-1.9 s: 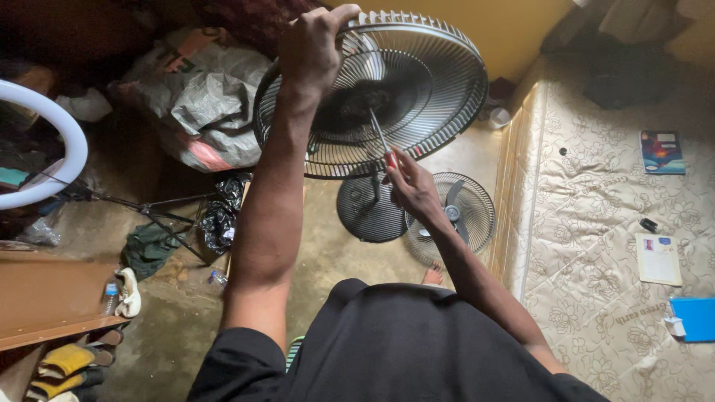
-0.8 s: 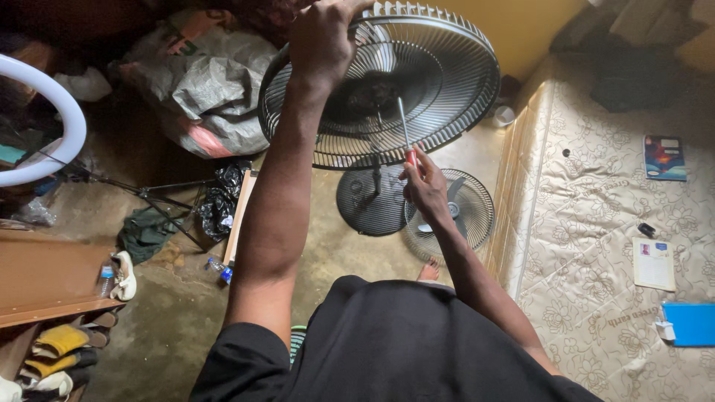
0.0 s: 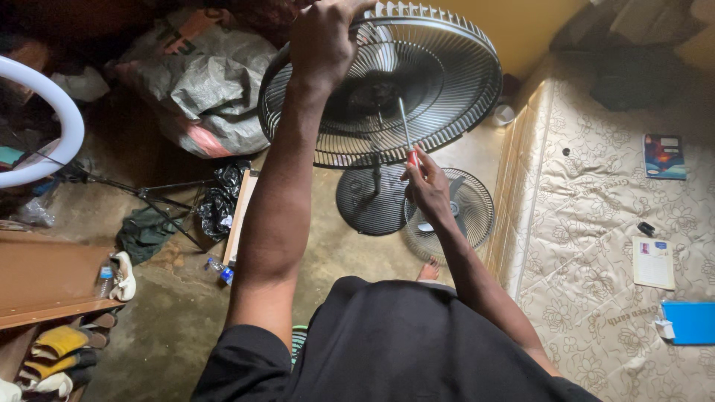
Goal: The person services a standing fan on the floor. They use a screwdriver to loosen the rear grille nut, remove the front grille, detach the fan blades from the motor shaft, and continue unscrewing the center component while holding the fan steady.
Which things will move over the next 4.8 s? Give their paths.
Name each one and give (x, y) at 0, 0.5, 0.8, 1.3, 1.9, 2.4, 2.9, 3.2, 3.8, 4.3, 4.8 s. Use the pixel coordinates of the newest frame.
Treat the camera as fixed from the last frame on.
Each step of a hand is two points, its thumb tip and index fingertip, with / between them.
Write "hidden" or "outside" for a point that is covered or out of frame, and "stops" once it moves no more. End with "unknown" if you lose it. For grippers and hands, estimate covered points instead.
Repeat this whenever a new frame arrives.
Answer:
red-handled screwdriver: (410, 147) (407, 152) (418, 155) (411, 159) (416, 155) (425, 151) (426, 150) (422, 154) (407, 181) (378, 185) (375, 182)
black standing fan head with rear grille: (380, 90) (380, 95) (378, 104) (382, 113) stops
left hand: (349, 14)/outside (359, 26)/(379, 13) (357, 41)/(375, 23) (398, 167)/(390, 153) (418, 154)/(425, 156) (426, 156)/(425, 146) (432, 147)/(424, 144) (430, 142)/(431, 144) (412, 178)/(418, 179) (372, 154)/(381, 156) (372, 149)/(378, 164)
right hand: (408, 164)/(415, 144) (414, 159)/(394, 158) (422, 166)/(424, 158) (426, 177)/(404, 171) (432, 180)/(407, 187) (442, 173)/(432, 169) (453, 174)/(427, 174) (448, 178)/(426, 182) (405, 212)/(401, 204) (381, 200)/(379, 207) (377, 195)/(373, 201)

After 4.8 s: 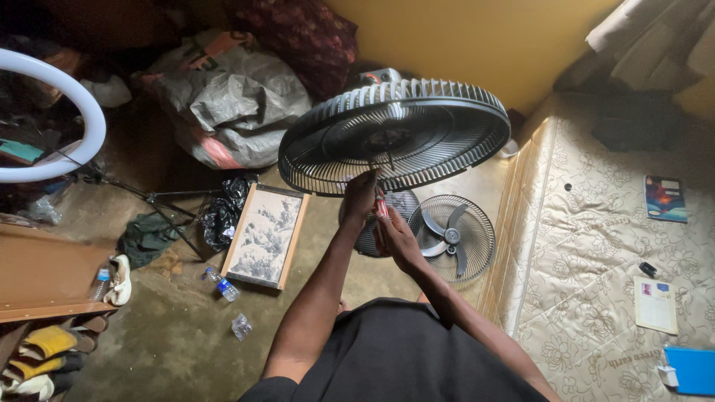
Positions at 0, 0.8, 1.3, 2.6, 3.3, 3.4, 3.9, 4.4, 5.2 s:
red-handled screwdriver: (379, 201) (376, 199) (373, 194) (370, 199) (373, 213) (372, 216) (382, 215) (402, 198) (389, 221)
left hand: (378, 169)/(383, 184) (373, 166)/(381, 165) (373, 157)/(377, 170) (370, 161)/(372, 168) (367, 157)/(355, 147) (383, 153)/(377, 151) (397, 146)/(390, 151) (407, 153)/(401, 156) (407, 158)/(400, 161)
right hand: (381, 213)/(376, 219) (387, 209)/(375, 213) (380, 203)/(369, 206) (378, 210)/(366, 209) (375, 195)/(363, 207) (372, 197)/(362, 206) (379, 188)/(371, 193) (396, 195)/(390, 186) (388, 197)/(374, 197)

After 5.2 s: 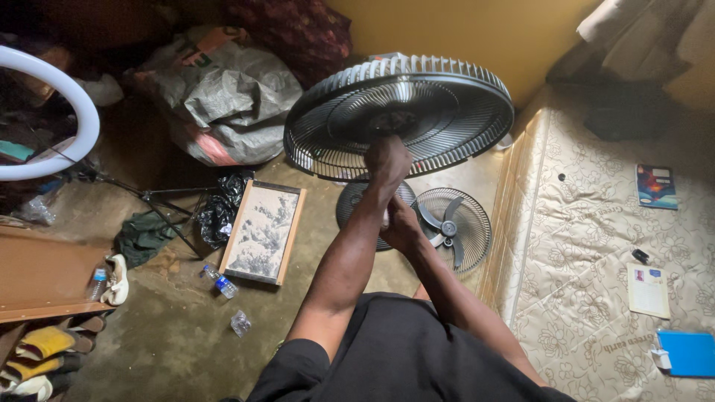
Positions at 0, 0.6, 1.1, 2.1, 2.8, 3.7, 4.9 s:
red-handled screwdriver: (387, 212) (382, 214) hidden hidden (395, 189) (403, 188) (403, 188)
left hand: (403, 149)/(396, 153) (403, 149)/(395, 154) (402, 147)/(394, 154) (403, 148)/(394, 157) (376, 150)/(372, 153) (406, 148)/(403, 151) (406, 149)/(401, 153)
right hand: (385, 188)/(372, 188) (381, 192)/(368, 193) (373, 190)/(365, 189) (374, 191)/(371, 185) (392, 204)/(395, 187) (401, 197)/(402, 180) (399, 194)/(401, 177)

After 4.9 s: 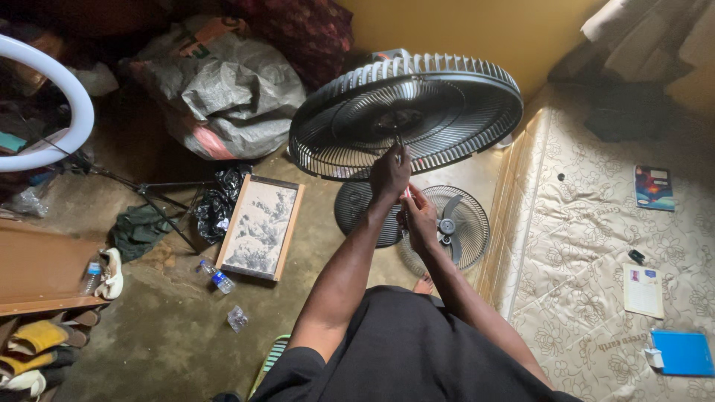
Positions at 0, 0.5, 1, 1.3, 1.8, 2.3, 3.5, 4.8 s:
left hand: (409, 147)/(404, 151) (408, 147)/(404, 153) (409, 147)/(404, 153) (408, 147)/(404, 154) (404, 148)/(402, 156) (401, 154)/(398, 158) (402, 165)/(402, 158) (413, 171)/(402, 162)
right hand: (401, 192)/(403, 175) (401, 193)/(402, 176) (403, 192)/(403, 174) (401, 194)/(402, 177) (411, 187)/(404, 187) (418, 190)/(408, 195) (412, 194)/(396, 193) (425, 191)/(413, 195)

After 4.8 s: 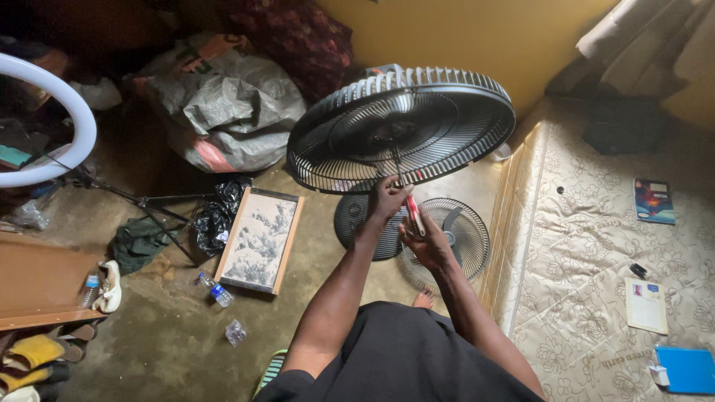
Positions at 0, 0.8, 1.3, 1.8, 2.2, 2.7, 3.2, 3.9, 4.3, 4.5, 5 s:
red-handled screwdriver: (407, 193) (401, 193) (430, 210) (411, 195) (412, 185) (407, 179) (406, 177) (411, 175) (416, 181) (402, 187) (403, 183)
left hand: (411, 186)/(400, 177) (401, 179)/(404, 177) (391, 160)/(393, 162) (395, 151)/(400, 169) (399, 143)/(402, 159) (396, 140)/(397, 156) (395, 138)/(397, 157) (397, 148)/(396, 152) (397, 145)/(398, 161) (400, 148)/(401, 157) (395, 148)/(393, 156)
right hand: (423, 207)/(411, 210) (414, 214)/(403, 213) (430, 229)/(428, 223) (411, 210)/(412, 201) (410, 200)/(411, 192) (403, 191)/(406, 184) (407, 190)/(404, 185) (408, 187)/(419, 175) (415, 199)/(418, 183) (411, 200)/(400, 187) (397, 208)/(410, 196)

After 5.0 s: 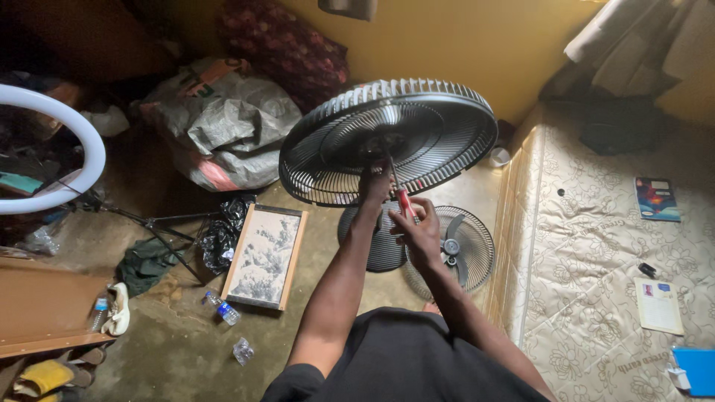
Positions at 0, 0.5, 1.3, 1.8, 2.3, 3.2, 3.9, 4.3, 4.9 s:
red-handled screwdriver: (400, 191) (395, 189) (401, 197) (424, 215) (444, 159) (440, 113) (451, 101) (448, 98) (477, 109)
left hand: (391, 158)/(390, 165) (394, 167)/(398, 171) (397, 175)/(405, 178) (398, 193)/(401, 195) (392, 174)/(395, 185) (395, 167)/(392, 182) (395, 167)/(393, 177) (386, 167)/(382, 175) (394, 160)/(391, 174)
right hand: (395, 215)/(407, 204) (412, 211)/(396, 209) (415, 213)/(400, 215) (406, 232)/(413, 240) (439, 165)/(456, 134) (449, 117)/(442, 101) (468, 113)/(460, 83) (474, 113)/(465, 100) (476, 126)/(476, 101)

